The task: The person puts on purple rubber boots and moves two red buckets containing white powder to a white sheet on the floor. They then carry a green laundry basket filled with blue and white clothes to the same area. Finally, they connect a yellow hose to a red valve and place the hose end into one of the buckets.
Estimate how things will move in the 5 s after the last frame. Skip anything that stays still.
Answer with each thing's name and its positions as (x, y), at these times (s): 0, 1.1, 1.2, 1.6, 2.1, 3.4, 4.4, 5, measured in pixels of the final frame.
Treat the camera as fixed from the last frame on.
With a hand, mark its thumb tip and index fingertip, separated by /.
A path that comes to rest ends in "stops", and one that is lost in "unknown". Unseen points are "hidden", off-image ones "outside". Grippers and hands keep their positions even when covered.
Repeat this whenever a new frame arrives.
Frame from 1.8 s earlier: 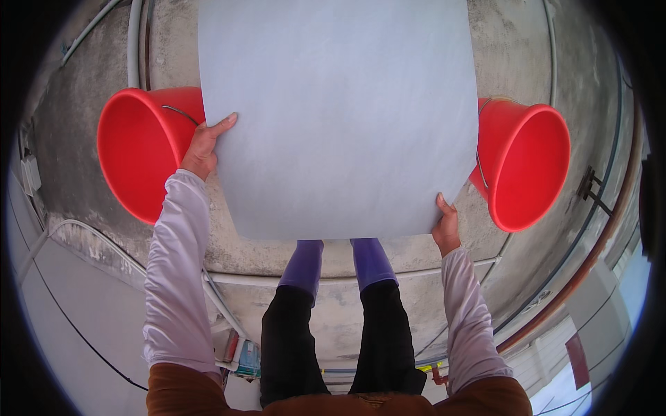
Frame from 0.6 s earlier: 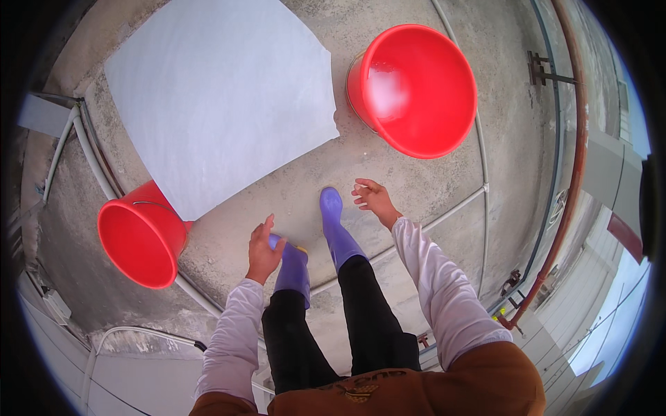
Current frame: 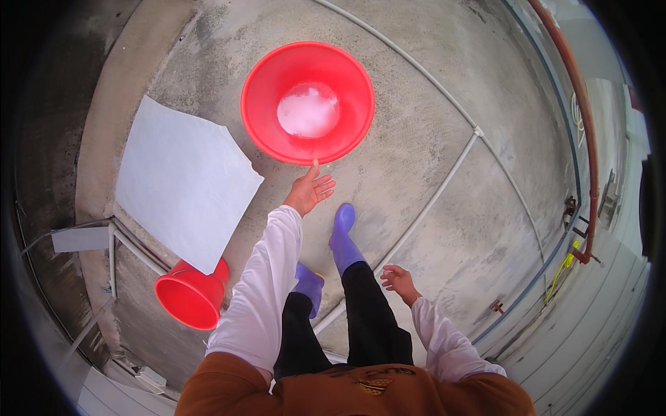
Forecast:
red bucket with white powder: (308, 103) (234, 57) (234, 57) (279, 51) (333, 65) hidden hidden hidden
left hand: (314, 162)/(322, 172) (228, 96)/(236, 101) (235, 94)/(239, 101) (299, 108)/(299, 113) (425, 186)/(413, 174) (547, 241)/(545, 231) (558, 268)/(556, 265) (564, 288)/(562, 286)
right hand: (386, 272)/(384, 269) (385, 256)/(381, 251) (390, 262)/(386, 257) (406, 304)/(403, 297) (469, 318)/(467, 312) (518, 325)/(516, 322) (535, 335)/(533, 334) (515, 337)/(514, 336)

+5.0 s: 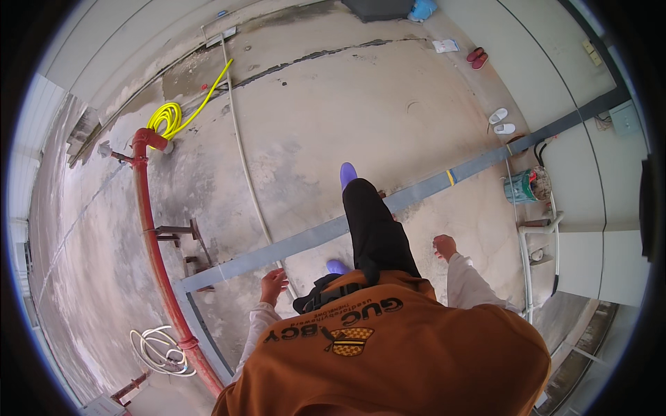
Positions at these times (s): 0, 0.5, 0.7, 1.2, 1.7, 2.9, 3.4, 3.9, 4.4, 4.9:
left hand: (283, 272)/(284, 271) (277, 213)/(278, 219) (258, 203)/(259, 205) (238, 151)/(232, 152) (219, 67)/(216, 69) (194, 58)/(192, 65) (184, 61)/(183, 68) (140, 76)/(140, 81) (142, 89)/(143, 94) (100, 132)/(101, 137)
right hand: (432, 243)/(431, 241) (377, 141)/(376, 141) (368, 109)/(367, 110) (333, 65)/(333, 67) (353, 62)/(353, 65) (254, 2)/(254, 4) (184, 23)/(184, 25) (204, 30)/(205, 31) (117, 71)/(116, 73) (127, 77)/(128, 79)

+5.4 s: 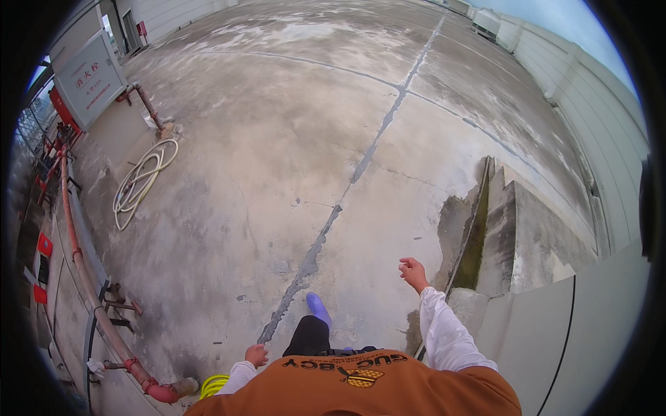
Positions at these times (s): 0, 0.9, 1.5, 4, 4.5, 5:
left hand: (267, 352)/(264, 344) (262, 196)/(259, 196) (225, 152)/(224, 153) (182, 76)/(182, 76) (168, 82)/(168, 83) (163, 67)/(163, 68)
right hand: (401, 269)/(401, 264) (366, 159)/(367, 160) (314, 121)/(315, 124) (219, 52)/(220, 53) (191, 50)/(191, 51) (200, 53)/(201, 54)

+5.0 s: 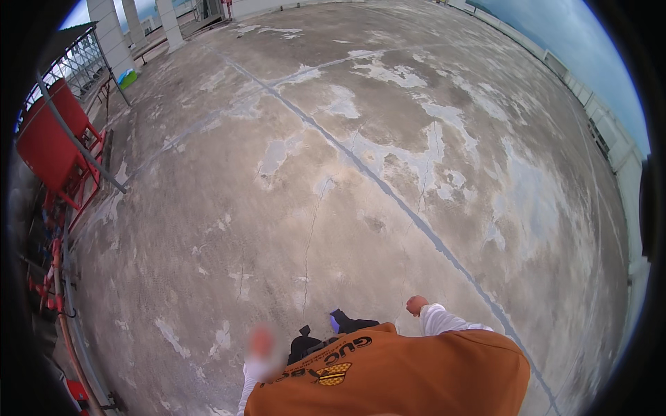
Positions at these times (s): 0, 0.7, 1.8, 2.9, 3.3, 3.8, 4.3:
left hand: (270, 342)/(267, 337) (201, 258)/(202, 256) (177, 167)/(177, 166) (168, 109)/(168, 110) (169, 113)/(169, 114) (163, 101)/(163, 102) (172, 79)/(172, 81)
right hand: (407, 314)/(407, 311) (317, 223)/(319, 224) (260, 143)/(261, 145) (228, 103)/(229, 104) (201, 71)/(202, 73) (200, 73)/(202, 74) (204, 62)/(205, 63)

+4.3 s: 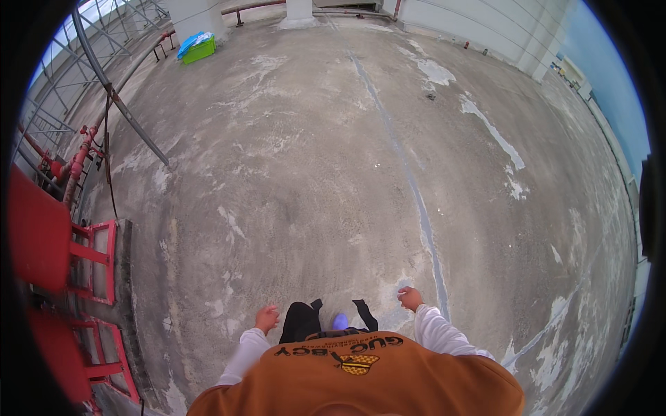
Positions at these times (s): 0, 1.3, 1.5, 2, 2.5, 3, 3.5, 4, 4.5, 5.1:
left hand: (274, 315)/(272, 309) (227, 162)/(226, 165) (224, 140)/(224, 142) (219, 88)/(217, 91) (197, 76)/(196, 79) (195, 58)/(195, 61) (179, 60)/(179, 63) (179, 44)/(178, 46) (171, 48)/(171, 51) (174, 41)/(174, 43)
right hand: (394, 297)/(393, 294) (289, 71)/(288, 71) (290, 82)/(290, 84) (284, 60)/(285, 61) (250, 47)/(250, 48) (243, 38)/(244, 40) (217, 34)/(218, 35) (220, 31)/(221, 33) (206, 27)/(207, 28) (206, 28)/(207, 29)

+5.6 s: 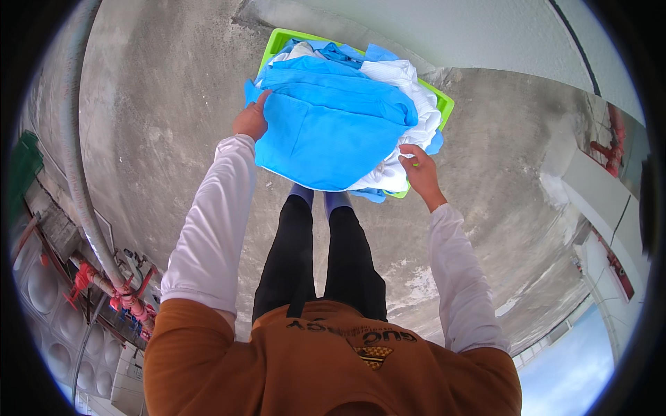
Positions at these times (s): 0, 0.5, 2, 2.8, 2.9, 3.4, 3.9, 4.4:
green laundry basket of clothes: (349, 116) (349, 116) (349, 116) (345, 122) (342, 124) (336, 126) (329, 143) (327, 178)
blue garment with white trim: (328, 123) (316, 125) (359, 126) (347, 121) (342, 121) (351, 121) (341, 148) (343, 231)
left hand: (265, 122)/(266, 93) (272, 155)/(271, 152) (371, 162)/(371, 135) (252, 88)/(251, 92) (250, 85)/(253, 92) (253, 73)/(259, 81) (231, 112)/(236, 114) (199, 151)/(208, 142)
right hand: (400, 159)/(401, 146) (353, 106)/(354, 81) (426, 159)/(442, 139) (360, 127)/(365, 107) (363, 130)/(363, 108) (437, 152)/(433, 153) (438, 165)/(429, 166) (436, 268)/(431, 262)

